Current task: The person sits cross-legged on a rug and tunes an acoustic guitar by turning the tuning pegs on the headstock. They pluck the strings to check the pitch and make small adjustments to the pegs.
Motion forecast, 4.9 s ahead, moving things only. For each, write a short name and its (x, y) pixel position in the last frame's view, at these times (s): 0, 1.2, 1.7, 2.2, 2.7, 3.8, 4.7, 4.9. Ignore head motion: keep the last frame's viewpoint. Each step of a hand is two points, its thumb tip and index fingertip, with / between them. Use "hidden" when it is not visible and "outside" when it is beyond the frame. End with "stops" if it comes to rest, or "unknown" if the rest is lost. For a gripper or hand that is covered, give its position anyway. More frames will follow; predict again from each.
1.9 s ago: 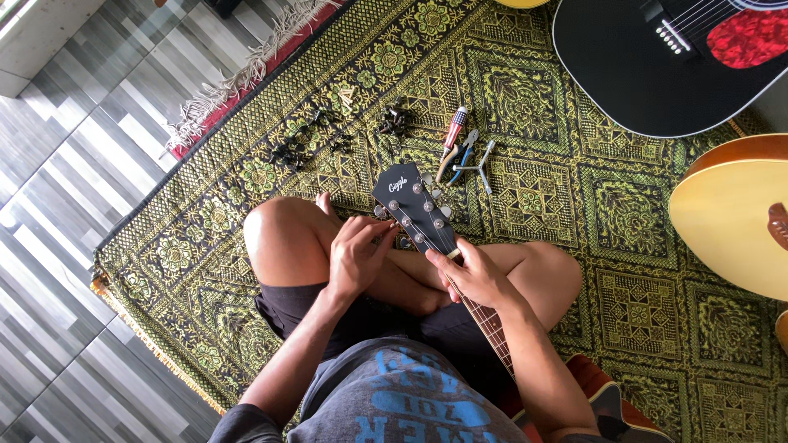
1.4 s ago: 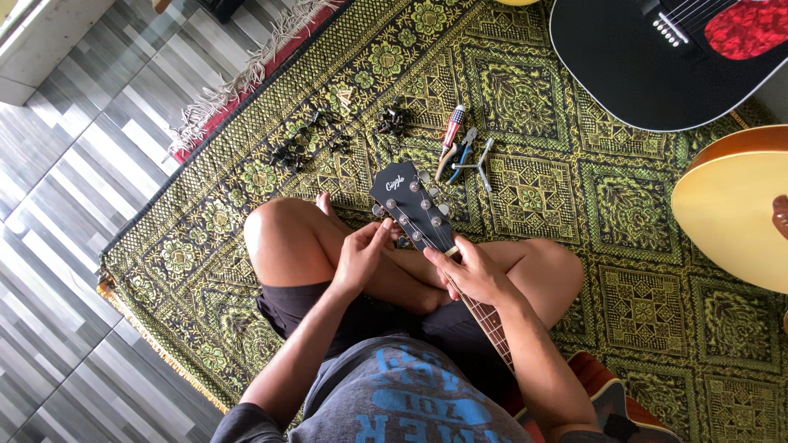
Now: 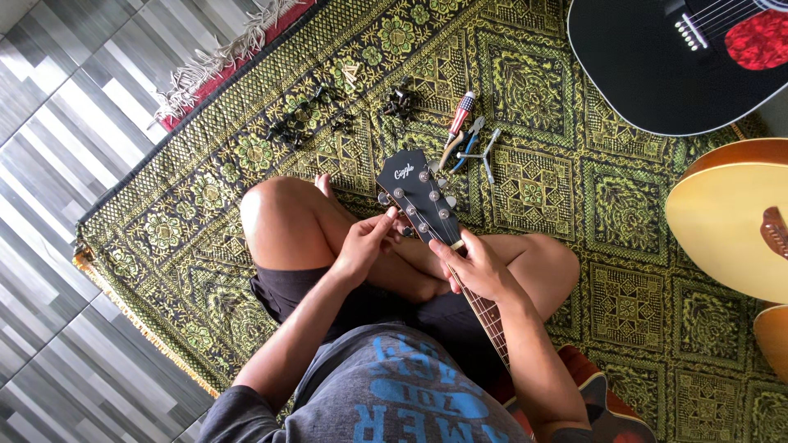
left hand: (395, 210)/(404, 230) (402, 214)/(403, 212) (405, 212)/(404, 205) (399, 203)/(408, 210) (402, 205)/(409, 216) (393, 198)/(402, 206) (394, 200)/(389, 192) (393, 198)/(390, 192)

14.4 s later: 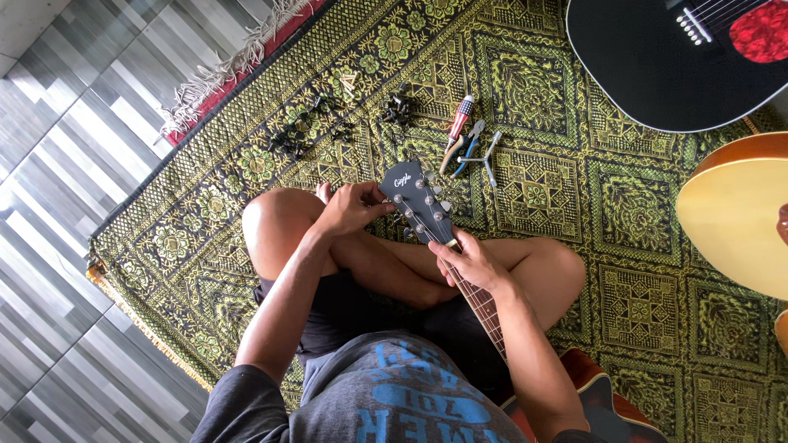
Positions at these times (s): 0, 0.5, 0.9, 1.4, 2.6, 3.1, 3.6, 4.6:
left hand: (393, 210)/(381, 205) (387, 195)/(384, 210) (387, 198)/(390, 221) (388, 195)/(392, 222) (389, 195)/(392, 207) (378, 187)/(384, 206) (392, 210)/(382, 205) (392, 195)/(390, 224)

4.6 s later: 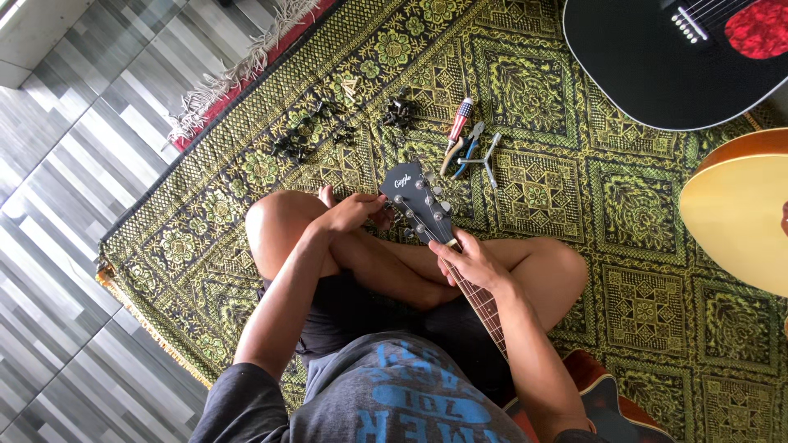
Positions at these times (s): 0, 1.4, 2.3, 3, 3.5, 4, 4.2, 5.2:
left hand: (391, 197)/(390, 225) (387, 197)/(388, 222) (389, 212)/(383, 210) (387, 200)/(388, 218) (393, 210)/(385, 209) (389, 198)/(383, 219) (389, 196)/(387, 220) (383, 198)/(383, 214)

